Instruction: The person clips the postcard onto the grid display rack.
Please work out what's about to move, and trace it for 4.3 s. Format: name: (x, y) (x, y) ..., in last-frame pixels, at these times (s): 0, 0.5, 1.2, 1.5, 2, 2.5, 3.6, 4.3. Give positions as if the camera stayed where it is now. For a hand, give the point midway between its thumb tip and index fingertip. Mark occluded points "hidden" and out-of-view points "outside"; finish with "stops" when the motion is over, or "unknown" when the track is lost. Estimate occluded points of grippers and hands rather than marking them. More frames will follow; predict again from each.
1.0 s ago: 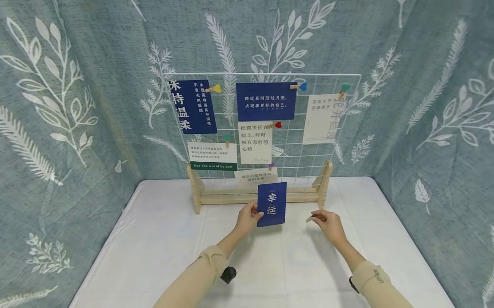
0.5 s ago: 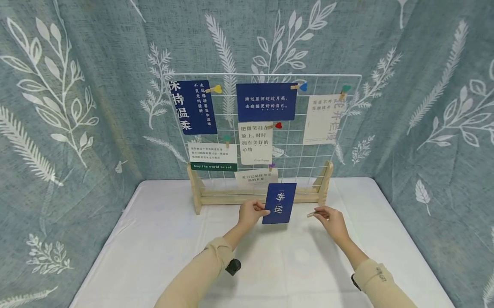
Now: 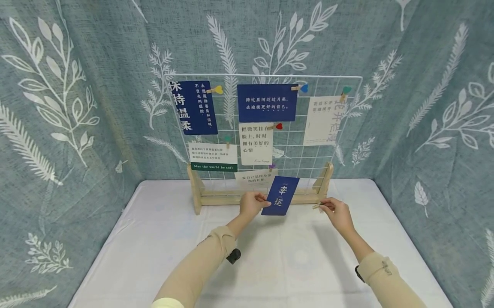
blue postcard with two large white characters: (280, 196) (286, 185) (291, 174) (294, 171) (298, 169) (300, 166) stops
small wooden clip: (317, 206) (324, 190) (328, 168) (327, 162) (326, 155) (325, 155) (321, 154) (319, 154)
left hand: (259, 200) (263, 191) (267, 180) (271, 177) (275, 174) (278, 172) stops
right hand: (309, 202) (313, 186) (316, 165) (317, 158) (319, 153) (318, 153) (314, 152) (313, 151)

